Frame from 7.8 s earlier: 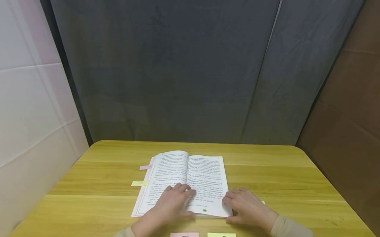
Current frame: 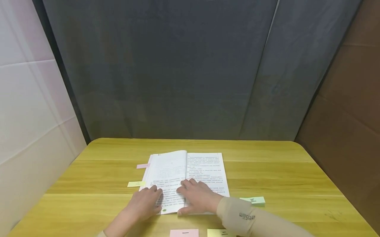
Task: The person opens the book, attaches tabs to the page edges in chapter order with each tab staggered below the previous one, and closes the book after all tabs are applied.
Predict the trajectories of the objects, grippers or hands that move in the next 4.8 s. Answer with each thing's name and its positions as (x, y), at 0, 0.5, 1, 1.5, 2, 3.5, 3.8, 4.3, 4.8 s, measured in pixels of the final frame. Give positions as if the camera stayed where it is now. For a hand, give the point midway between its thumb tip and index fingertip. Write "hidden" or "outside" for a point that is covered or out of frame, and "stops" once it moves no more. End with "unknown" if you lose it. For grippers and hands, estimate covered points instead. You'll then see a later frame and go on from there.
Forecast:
left hand: (153, 200) (153, 200) (153, 198) (170, 194) (189, 194) (229, 205) (230, 206) (231, 201) (224, 201)
right hand: (170, 201) (171, 199) (185, 199) (203, 204) (221, 205) (246, 201) (246, 201) (245, 201) (241, 198)

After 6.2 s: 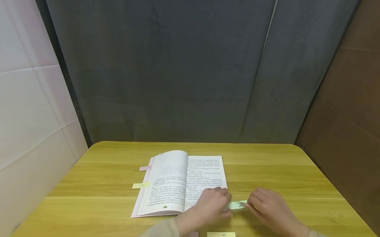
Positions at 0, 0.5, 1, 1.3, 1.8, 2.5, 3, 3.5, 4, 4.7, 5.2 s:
green sticky tab pad: (236, 206) (235, 207) (235, 208) (238, 208) (251, 220) (260, 233) stops
single green sticky tab: (239, 204) (237, 206) (239, 206) (243, 202) (260, 189) (269, 183) (265, 182) (256, 181) (240, 185) (233, 191) (234, 194)
left hand: (219, 206) (217, 207) (218, 207) (218, 208) (226, 217) (236, 228) (237, 233) (224, 220) (206, 199) (212, 198) (214, 199)
right hand: (238, 204) (235, 210) (238, 211) (244, 204) (260, 193) (270, 188) (266, 187) (256, 184) (239, 184) (230, 187) (230, 190)

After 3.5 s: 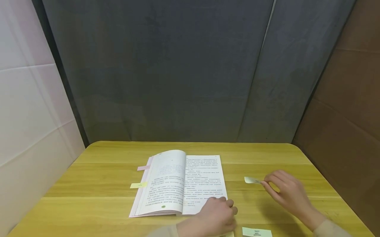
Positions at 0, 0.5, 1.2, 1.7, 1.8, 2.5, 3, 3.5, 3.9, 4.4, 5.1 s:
single green sticky tab: (254, 180) (238, 185) (231, 190) (232, 193) stops
left hand: (222, 219) (204, 198) (210, 197) (212, 199) (213, 199) (219, 203) (217, 204) (216, 203) (215, 204) (199, 197) (159, 203)
right hand: (254, 183) (237, 183) (228, 187) (228, 189) (228, 189) (227, 190) (231, 190) (233, 191) (233, 191) (232, 184) (218, 187)

